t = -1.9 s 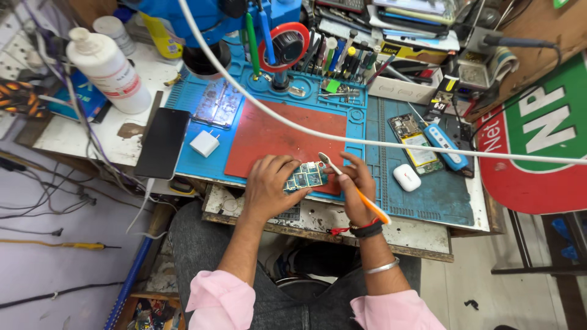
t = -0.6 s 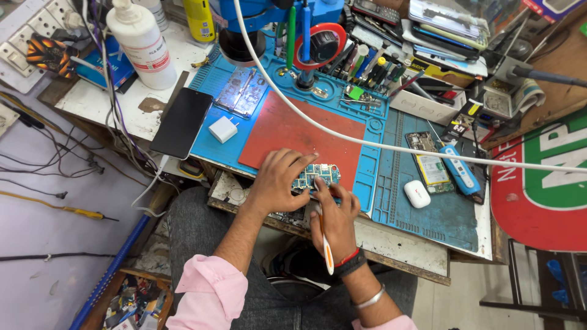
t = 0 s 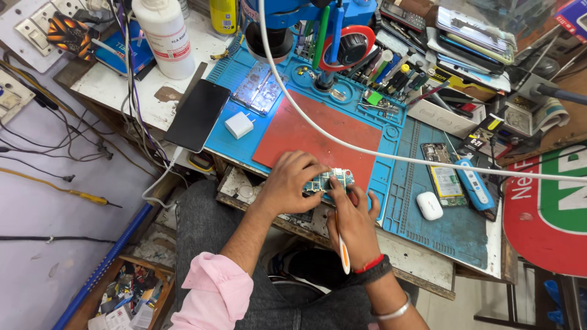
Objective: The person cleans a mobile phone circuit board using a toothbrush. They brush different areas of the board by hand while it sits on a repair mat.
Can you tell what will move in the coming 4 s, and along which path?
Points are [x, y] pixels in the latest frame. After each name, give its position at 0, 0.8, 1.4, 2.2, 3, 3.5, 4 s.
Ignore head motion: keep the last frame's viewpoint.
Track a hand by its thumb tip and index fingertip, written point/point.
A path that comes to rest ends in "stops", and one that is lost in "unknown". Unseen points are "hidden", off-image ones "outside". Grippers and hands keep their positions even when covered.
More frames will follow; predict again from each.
orange and white toothbrush: [338, 229] [337, 224] [349, 218] [350, 219] [348, 216] [359, 223] [348, 220]
right hand: [332, 215]/[333, 181] [328, 210]/[335, 176] [335, 203]/[341, 171] [340, 205]/[335, 175] [336, 203]/[331, 173] [345, 211]/[335, 180] [337, 203]/[326, 177]

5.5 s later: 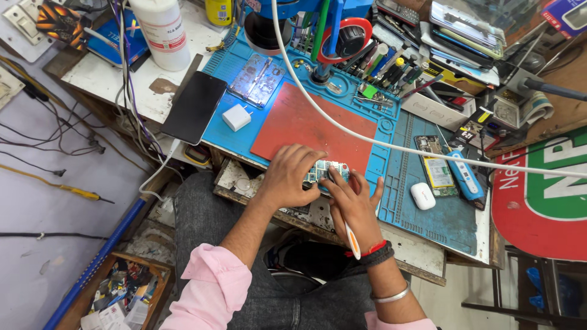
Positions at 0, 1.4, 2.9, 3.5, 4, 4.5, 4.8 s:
orange and white toothbrush: [344, 218] [337, 205] [335, 211] [336, 215] [337, 217] [335, 214] [337, 219]
left hand: [316, 185]/[323, 154] [318, 186]/[324, 153] [223, 138]/[185, 115] [305, 187]/[303, 143] [320, 188]/[320, 158] stops
right hand: [333, 204]/[322, 180] [327, 190]/[322, 167] [326, 197]/[322, 173] [325, 198]/[324, 175] [325, 199]/[325, 177] [323, 195]/[322, 170] [325, 202]/[323, 174]

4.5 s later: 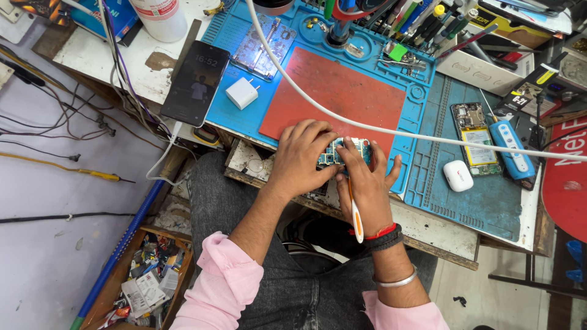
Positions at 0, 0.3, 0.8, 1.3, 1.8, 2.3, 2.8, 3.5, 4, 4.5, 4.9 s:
orange and white toothbrush: [352, 197] [355, 202] [356, 204] [362, 202] [365, 199] [365, 190] [360, 190] [369, 199] [365, 194] [361, 191] [364, 198]
right hand: [339, 175]/[337, 147] [341, 183]/[339, 153] [344, 185]/[339, 151] [348, 182]/[340, 150] [352, 178]/[340, 148] [349, 171]/[338, 140] [345, 173]/[335, 143] [353, 179]/[341, 150] [354, 175]/[342, 141] [348, 173]/[336, 141] [352, 180]/[342, 146]

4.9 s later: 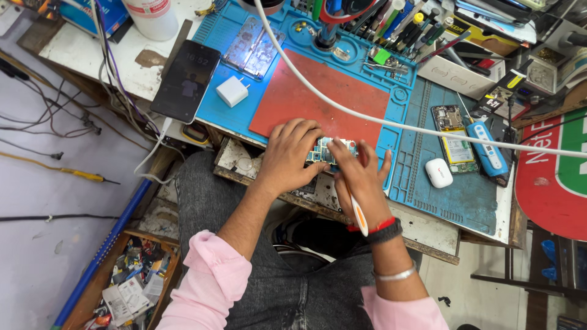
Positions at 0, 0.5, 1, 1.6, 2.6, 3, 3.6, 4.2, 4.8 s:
orange and white toothbrush: [350, 193] [345, 194] [347, 186] [361, 183] [349, 184] [349, 184] [348, 185] [362, 190] [356, 193]
right hand: [339, 177]/[329, 143] [334, 175]/[324, 145] [336, 170]/[327, 141] [354, 170]/[346, 144] [338, 172]/[344, 145] [338, 172]/[344, 145] [338, 174]/[344, 145] [352, 175]/[355, 152] [345, 177]/[342, 158]

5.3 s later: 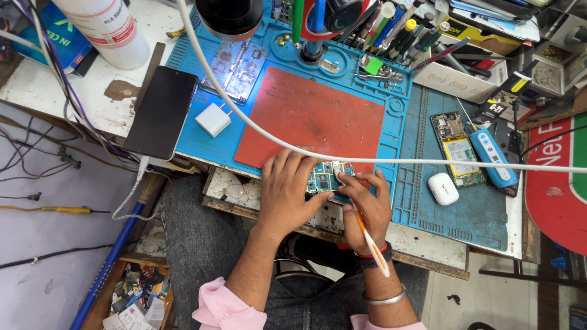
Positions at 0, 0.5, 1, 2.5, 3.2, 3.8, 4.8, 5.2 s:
orange and white toothbrush: [360, 222] [352, 218] [357, 223] [359, 218] [359, 217] [358, 210] [347, 199] [352, 201]
right hand: [345, 201]/[338, 186] [341, 202]/[338, 186] [342, 206]/[337, 191] [343, 196]/[342, 179] [331, 193]/[346, 165] [337, 184]/[341, 171] [331, 182]/[337, 163] [339, 178]/[348, 173]

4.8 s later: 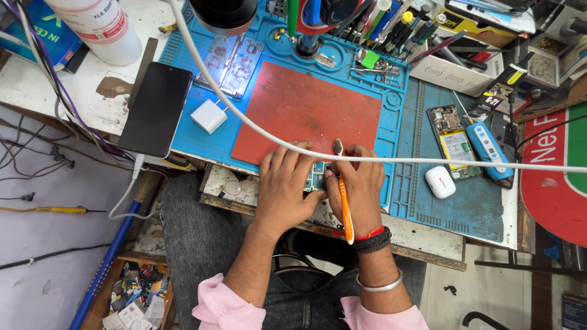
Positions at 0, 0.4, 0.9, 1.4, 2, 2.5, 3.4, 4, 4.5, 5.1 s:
orange and white toothbrush: [343, 192] [348, 193] [345, 192] [376, 211] [351, 208] [345, 213] [350, 214] [351, 215] [340, 208] [347, 214]
right hand: [327, 175]/[333, 155] [335, 171]/[343, 165] [334, 172]/[337, 165] [368, 188]/[366, 166] [337, 188]/[330, 176] [325, 188]/[324, 177] [333, 190]/[332, 167] [332, 192]/[331, 170] [326, 183]/[326, 163] [331, 192]/[328, 171]

